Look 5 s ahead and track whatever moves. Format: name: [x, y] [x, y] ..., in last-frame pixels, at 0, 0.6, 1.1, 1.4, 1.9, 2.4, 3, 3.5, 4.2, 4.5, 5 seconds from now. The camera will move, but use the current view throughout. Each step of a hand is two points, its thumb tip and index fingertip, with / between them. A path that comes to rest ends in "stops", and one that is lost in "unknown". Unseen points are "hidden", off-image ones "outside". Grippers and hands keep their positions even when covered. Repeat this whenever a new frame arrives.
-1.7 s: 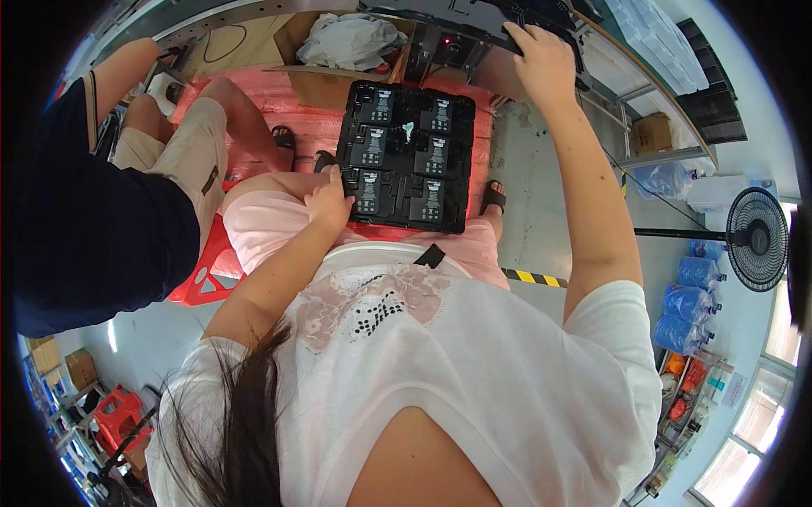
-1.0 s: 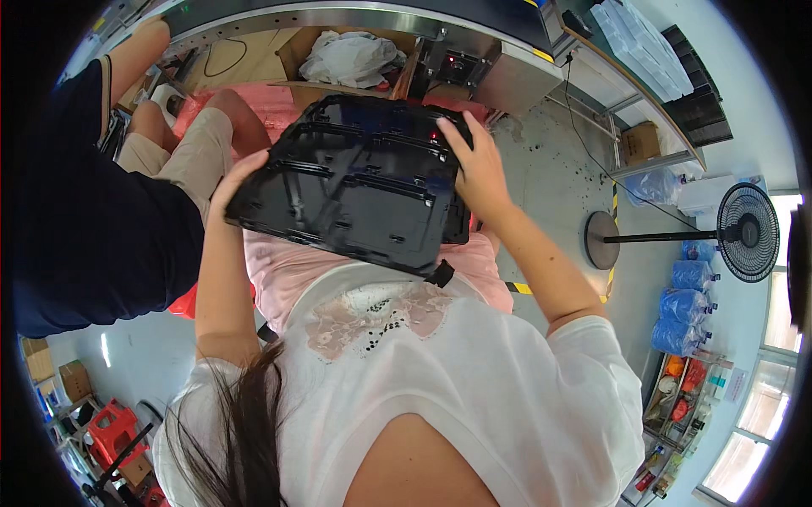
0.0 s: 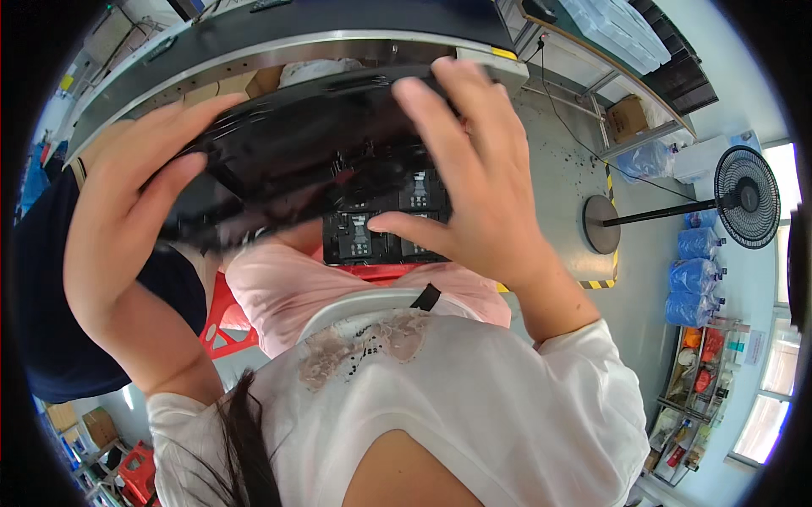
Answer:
black plastic tray: [311, 152] [381, 197] [389, 192] stops
black phone battery: [270, 4] [455, 7] [496, 20] [546, 44] [449, 168] [410, 137] [414, 147] stops
black phone battery: [161, 48] [161, 48] [161, 48] outside [393, 36] [345, 109] [355, 156] [354, 147] stops
black phone battery: hidden [206, 26] [206, 26] hidden hidden hidden hidden [464, 1] [455, 136] [412, 195] [414, 189]
black phone battery: hidden hidden hidden hidden hidden hidden hidden outside [315, 61] [327, 99] [351, 169]
left hand: [205, 157]/[240, 111] [402, 231]/[410, 191] [395, 97]/[399, 70] [411, 2]/outside [454, 9]/outside [353, 122]/[320, 116] [350, 160]/[320, 154] [334, 127]/[313, 117] outside [388, 9]/outside [359, 181]/[326, 151]
right hand: [403, 196]/[418, 109] [435, 203]/[453, 228] [504, 17]/[504, 22] [560, 51]/[560, 45] [453, 157]/[452, 156] [399, 175]/[403, 147] [399, 179]/[392, 150] outside [477, 112]/[474, 103] [427, 187]/[431, 165] [408, 234]/[411, 205]

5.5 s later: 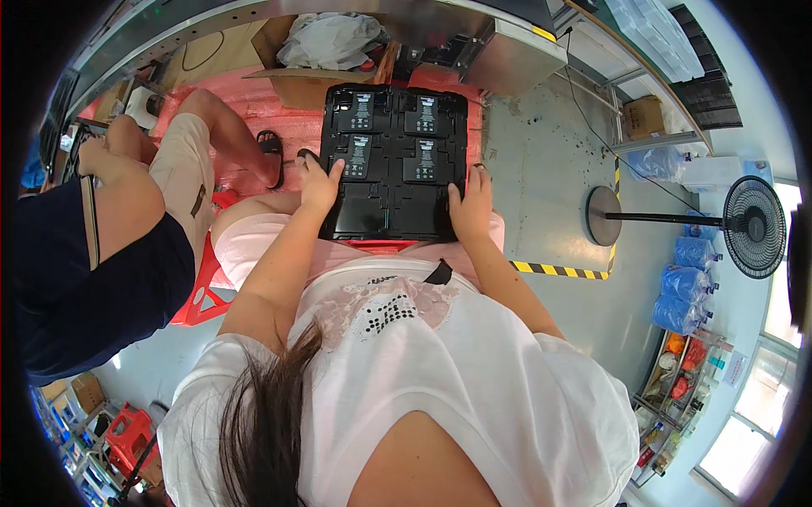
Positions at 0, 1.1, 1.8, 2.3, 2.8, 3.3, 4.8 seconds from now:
black phone battery: hidden hidden outside outside [547, 88] [428, 212] [423, 209]
black phone battery: hidden hidden hidden outside outside [441, 51] [360, 192]
left hand: [341, 160]/[309, 150] [342, 168]/[320, 164] [376, 166]/[343, 148] [362, 158]/[313, 138] outside [458, 47]/[459, 20] [367, 235]/[366, 196]
right hand: [451, 186]/[466, 172] [453, 201]/[468, 190] outside outside [560, 100]/[559, 88] [428, 215]/[434, 198] [493, 67]/[505, 29]

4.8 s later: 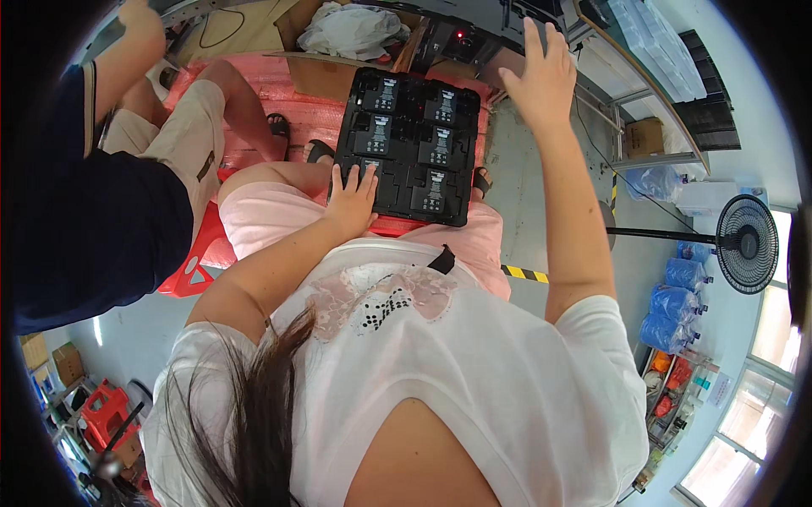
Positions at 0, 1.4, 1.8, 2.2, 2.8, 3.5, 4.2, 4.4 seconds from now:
black plastic tray: [507, 13] [330, 136] [405, 161] [415, 153] [405, 149] [404, 149] [408, 153] [405, 147]
left hand: [370, 218]/[373, 179] [212, 136]/[280, 93] [307, 108]/[344, 106] [337, 162]/[327, 152] [331, 156]/[323, 164] [335, 175]/[324, 176] [341, 200]/[328, 195] [318, 178]/[306, 159]
right hand: [510, 63]/[525, 29] [319, 260]/[342, 232] [326, 194]/[336, 150] [381, 183]/[380, 155] [459, 169]/[466, 180] [460, 172]/[467, 177] outside outside

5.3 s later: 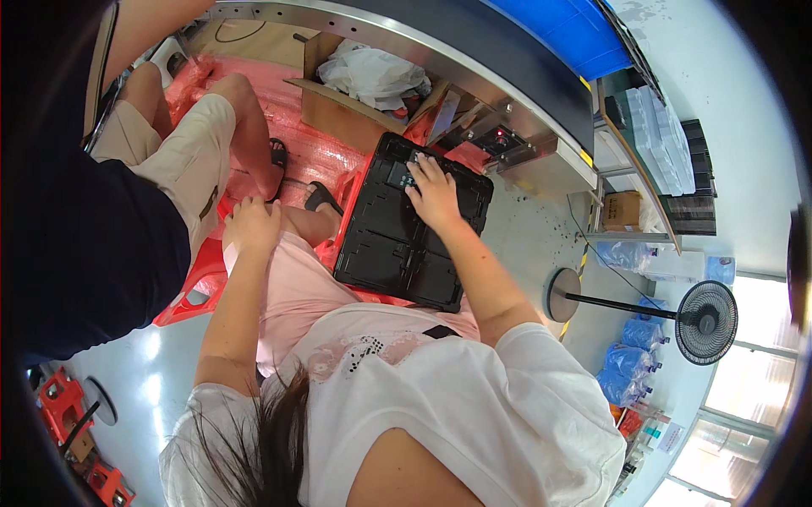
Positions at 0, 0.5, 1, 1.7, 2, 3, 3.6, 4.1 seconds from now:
black phone battery: outside outside outside outside outside [591, 86] [457, 199] [457, 189]
black phone battery: hidden hidden hidden hidden hidden [508, 22] [446, 164] [391, 212]
left hand: [276, 203]/[259, 201] [280, 202]/[262, 196] [290, 194]/[271, 194] [286, 196]/[271, 197] [358, 207]/[356, 187] [488, 21]/[502, 3] [417, 145]/[404, 151] [375, 220]/[364, 206]
right hand: [408, 192]/[414, 164] [407, 183]/[409, 170] [395, 194]/[388, 173] [411, 189]/[416, 168] [448, 156]/[443, 147] [600, 104]/[608, 106] [460, 194]/[457, 184] [433, 213]/[448, 192]

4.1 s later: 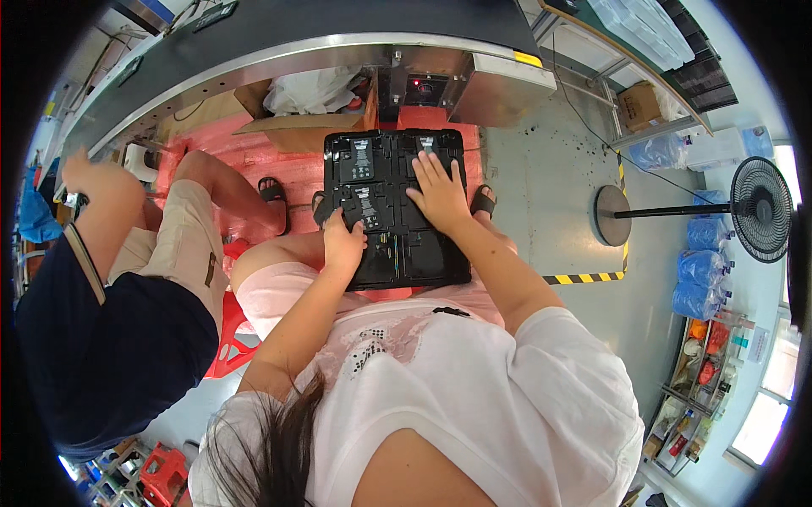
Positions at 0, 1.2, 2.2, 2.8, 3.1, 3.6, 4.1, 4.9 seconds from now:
black phone battery: hidden outside [424, 196] [425, 199] [425, 206] stops
black phone battery: [213, 16] outside [353, 257] [363, 258] stops
black phone battery: [129, 71] [129, 71] hidden hidden hidden outside [437, 146] [439, 248]
left hand: [357, 221]/[344, 212] [331, 1]/outside [355, 270]/[320, 236] [370, 264]/[329, 229] [365, 267]/[317, 237] [369, 275]/[320, 246] [365, 265]/[316, 232] [275, 178]/[273, 178]
right hand: [411, 190]/[417, 162] outside [413, 231]/[415, 199] [420, 242]/[420, 211] [437, 147]/[442, 128] outside [448, 141]/[457, 118] [445, 284]/[432, 265]

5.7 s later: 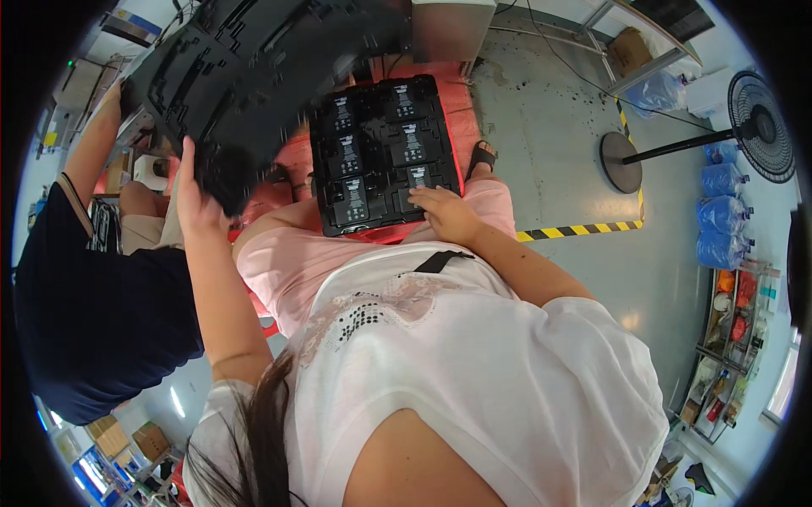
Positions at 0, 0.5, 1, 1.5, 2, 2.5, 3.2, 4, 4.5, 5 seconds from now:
black plastic tray: [260, 82] [302, 120] [355, 164] [384, 153] [382, 153] stops
black phone battery: hidden hidden hidden [167, 31] [167, 31] [167, 31] [167, 31] outside outside [395, 93]
black phone battery: hidden hidden hidden hidden [112, 93] [112, 93] [112, 93] [112, 93] outside [303, 9]
left hand: [188, 141]/[209, 124] [241, 201]/[251, 183] [292, 204]/[298, 199] [324, 180]/[319, 174] [329, 189]/[329, 202] [345, 187]/[325, 189] [253, 212]/[249, 219] [264, 70]/[261, 57] outside [312, 9]/outside
right hand: [428, 215]/[412, 203] [436, 121]/[406, 130] [423, 197]/[433, 191] [451, 177]/[464, 176] [456, 179]/[465, 180] [466, 172]/[478, 184] outside outside outside [399, 118]/[402, 88]

